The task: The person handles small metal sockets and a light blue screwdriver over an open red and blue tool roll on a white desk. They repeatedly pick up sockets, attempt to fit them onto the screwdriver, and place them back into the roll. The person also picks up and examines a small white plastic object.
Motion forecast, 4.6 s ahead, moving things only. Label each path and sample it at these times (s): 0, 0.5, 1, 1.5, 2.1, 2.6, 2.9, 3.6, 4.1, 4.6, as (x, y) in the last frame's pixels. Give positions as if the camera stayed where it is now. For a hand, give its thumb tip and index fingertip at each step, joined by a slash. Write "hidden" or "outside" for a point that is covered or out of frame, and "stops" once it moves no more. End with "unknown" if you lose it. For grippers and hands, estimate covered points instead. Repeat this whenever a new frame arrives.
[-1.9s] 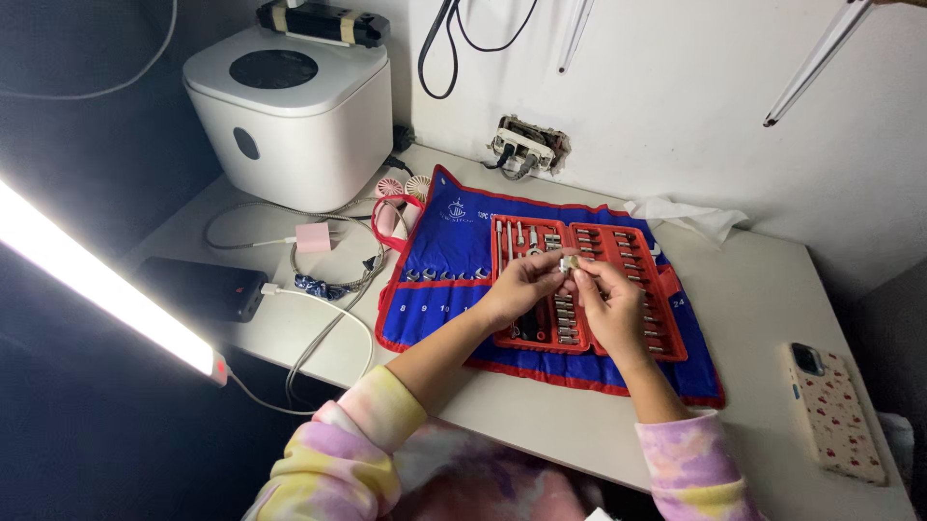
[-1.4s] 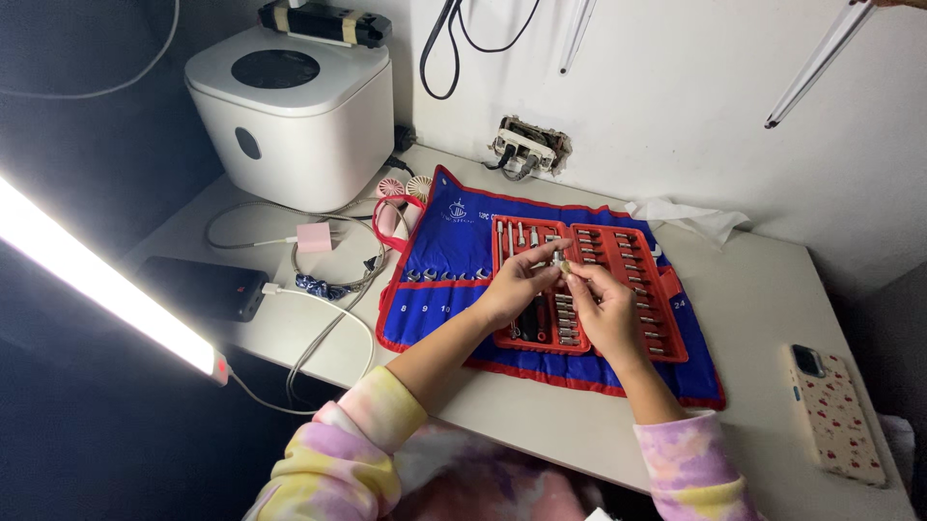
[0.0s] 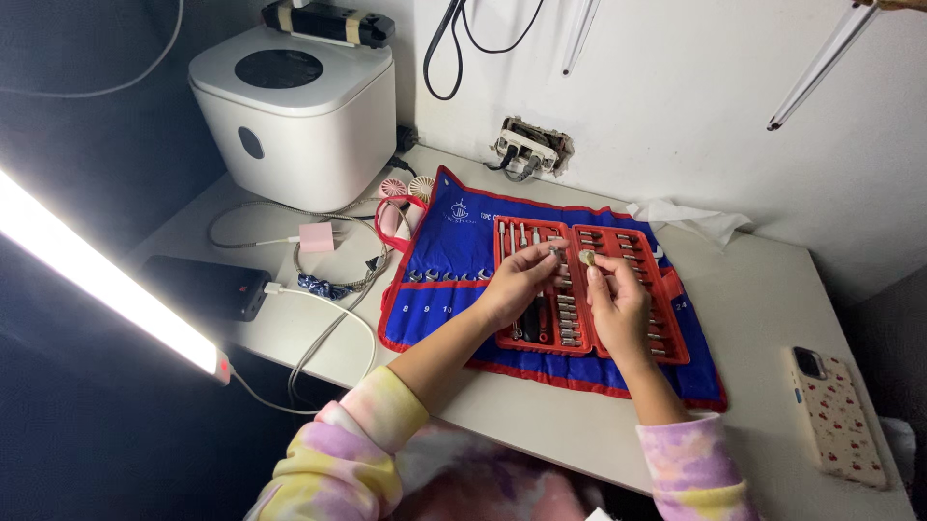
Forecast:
small chrome socket: (558, 253) (558, 255) (559, 258) (561, 264) stops
small yellow-handled brush: (589, 260) (574, 267) (575, 267) (578, 266) (581, 266) (574, 269) (582, 264) (578, 264) (572, 269) (578, 263)
right hand: (591, 271)/(588, 260) (576, 274)/(582, 280) (575, 276)/(580, 282) (578, 272)/(585, 278) (582, 274)/(589, 280) (575, 278)/(580, 283) (583, 272)/(589, 279) (580, 271)/(587, 278) (575, 275)/(579, 281) (582, 271)/(589, 277)

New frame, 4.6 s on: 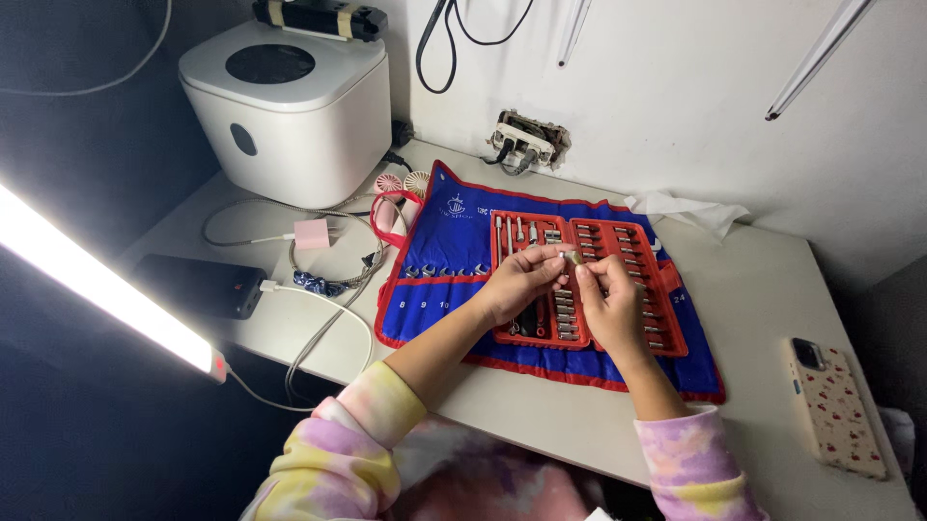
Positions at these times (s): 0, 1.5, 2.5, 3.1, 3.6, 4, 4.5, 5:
left hand: (556, 262)/(572, 251) (555, 266)/(559, 252) (550, 266)/(553, 253) (545, 251)/(557, 235) (549, 258)/(561, 244) (548, 257)/(559, 246) (539, 245)/(543, 257) (542, 247)/(544, 256)

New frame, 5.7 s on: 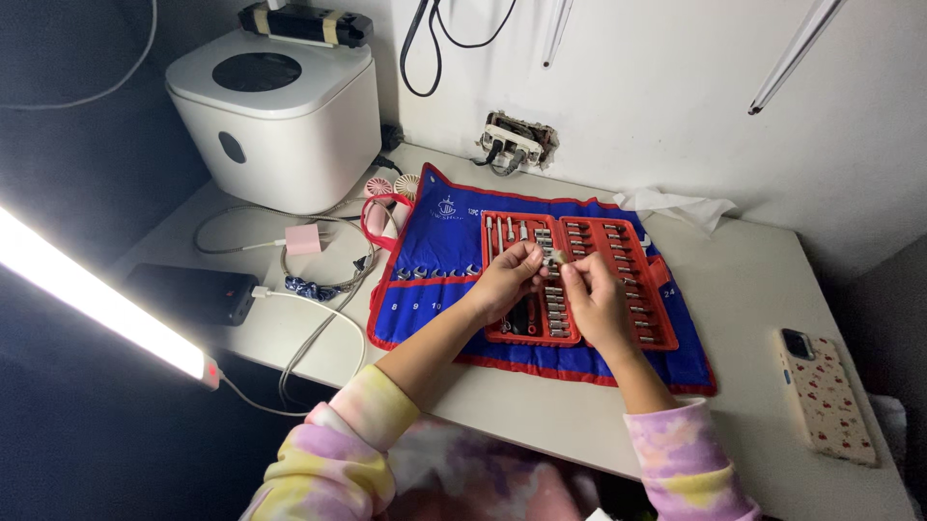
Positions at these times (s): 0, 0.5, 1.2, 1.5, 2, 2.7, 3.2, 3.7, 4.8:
small chrome socket: (546, 258) (555, 264) (560, 268) (556, 273) (551, 277) (552, 280) (551, 276) (551, 276) hidden
small yellow-handled brush: (562, 260) (586, 262) (589, 267) (585, 271) (571, 279) (571, 277) (589, 267) stops
left hand: (538, 251)/(542, 260) (542, 259)/(547, 260) (553, 276)/(553, 265) (542, 274)/(548, 256) (537, 282)/(548, 270) (532, 292)/(552, 285) (535, 281)/(549, 270) (536, 283)/(543, 284) (544, 275)/(553, 265)
right hand: (566, 268)/(572, 277) (562, 269)/(562, 256) (568, 272)/(568, 261) (568, 278)/(572, 266) (558, 286)/(563, 273) (560, 283)/(567, 276) (579, 265)/(585, 264) (569, 269)/(577, 272) (571, 264)/(576, 259)

